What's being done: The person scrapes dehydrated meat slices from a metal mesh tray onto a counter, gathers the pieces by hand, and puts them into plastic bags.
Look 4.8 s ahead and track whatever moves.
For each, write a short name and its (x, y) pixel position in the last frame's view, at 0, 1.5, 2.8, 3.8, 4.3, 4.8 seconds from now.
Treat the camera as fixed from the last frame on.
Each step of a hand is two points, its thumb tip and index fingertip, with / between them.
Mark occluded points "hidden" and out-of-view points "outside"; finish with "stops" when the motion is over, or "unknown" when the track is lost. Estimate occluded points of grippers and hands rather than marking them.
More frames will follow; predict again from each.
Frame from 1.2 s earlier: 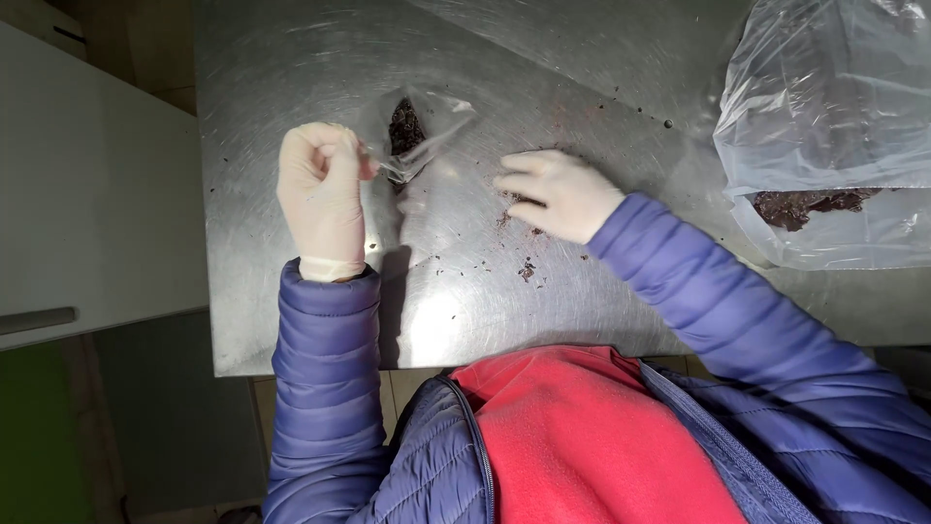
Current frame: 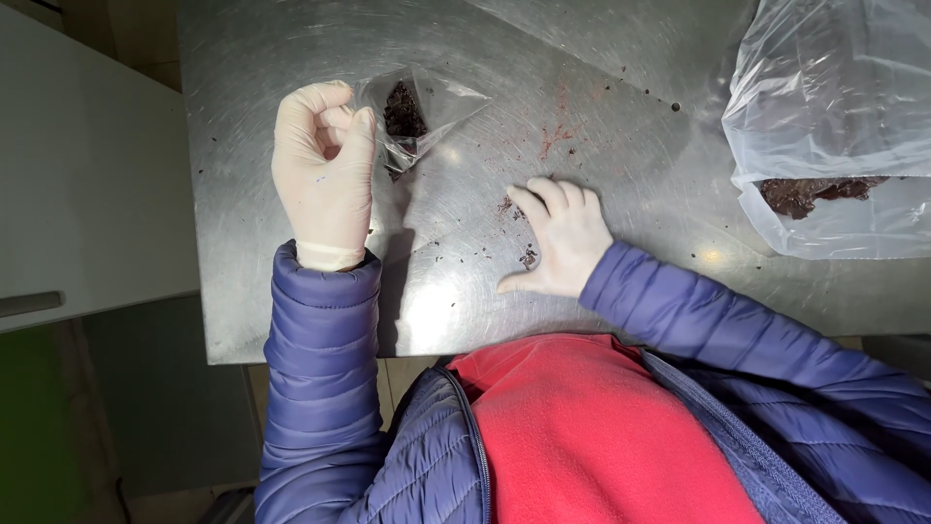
small clear plastic bag of dried meat: (417, 116) (449, 149) (428, 105) (431, 110) (439, 106) (463, 133)
handful of dried meat crumbs: (519, 230) (536, 198) hidden hidden hidden hidden
pinch of dried meat crumbs: hidden hidden hidden (555, 205) (556, 203) (585, 195)
left hand: (368, 118)/(348, 97) (511, 247)/(513, 240) (373, 121)/(370, 111) (380, 125)/(378, 116) (399, 145)/(401, 129) (461, 202)/(470, 183)
right hand: (504, 285)/(516, 185) (525, 170)/(520, 180) (562, 218)/(523, 207) (537, 240)/(545, 178) (552, 204)/(551, 197) (581, 214)/(577, 204)

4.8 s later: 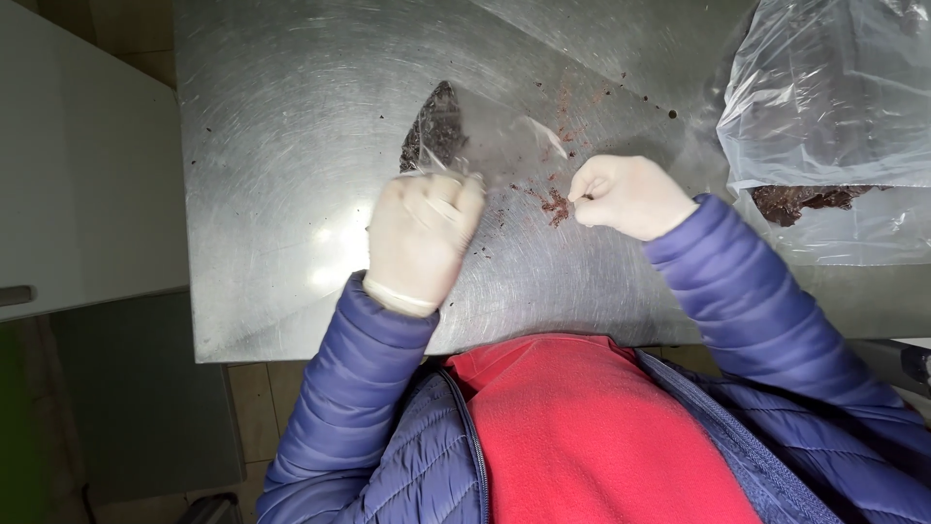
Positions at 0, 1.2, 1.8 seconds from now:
small clear plastic bag of dried meat: (465, 134) (384, 86) (406, 172)
left hand: (463, 204)/(472, 185) (309, 74)/(303, 80) (298, 140)/(305, 161)
right hand: (581, 215)/(576, 206) (575, 197)/(564, 176) (519, 203)/(526, 134)

